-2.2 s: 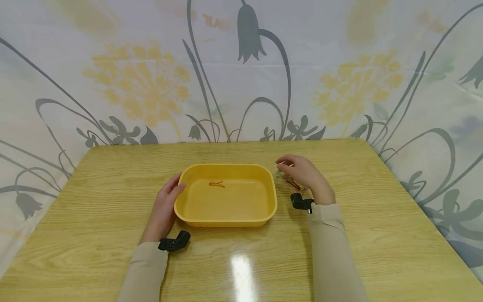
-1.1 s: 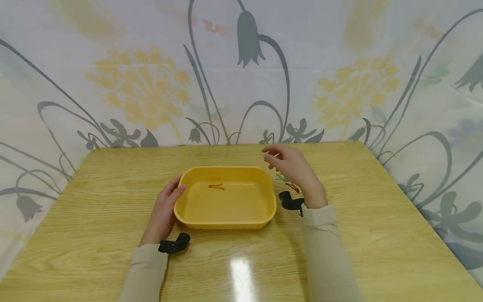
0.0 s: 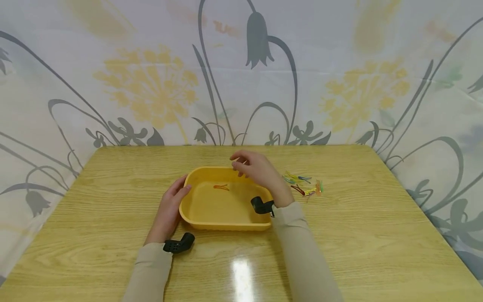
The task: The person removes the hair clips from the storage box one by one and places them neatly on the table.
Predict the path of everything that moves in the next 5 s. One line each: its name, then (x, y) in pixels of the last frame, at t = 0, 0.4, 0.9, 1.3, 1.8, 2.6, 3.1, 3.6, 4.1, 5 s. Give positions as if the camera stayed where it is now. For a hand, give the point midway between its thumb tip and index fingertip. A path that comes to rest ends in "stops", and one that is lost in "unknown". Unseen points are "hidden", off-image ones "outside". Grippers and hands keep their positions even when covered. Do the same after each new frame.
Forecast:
right hand: (233, 162) (230, 164) (228, 171) (227, 175) (223, 184) (224, 190) (224, 190) (227, 189) (230, 194) (234, 184)

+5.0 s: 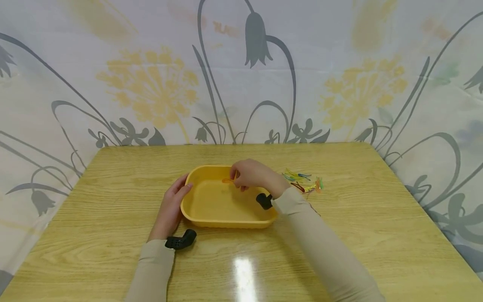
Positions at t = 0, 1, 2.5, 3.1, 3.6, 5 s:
orange hair clip: (228, 180) (232, 181) (274, 174) (288, 172) (294, 176) (308, 181)
right hand: (235, 182) (238, 183) (278, 177) (292, 173) (297, 175) (310, 178)

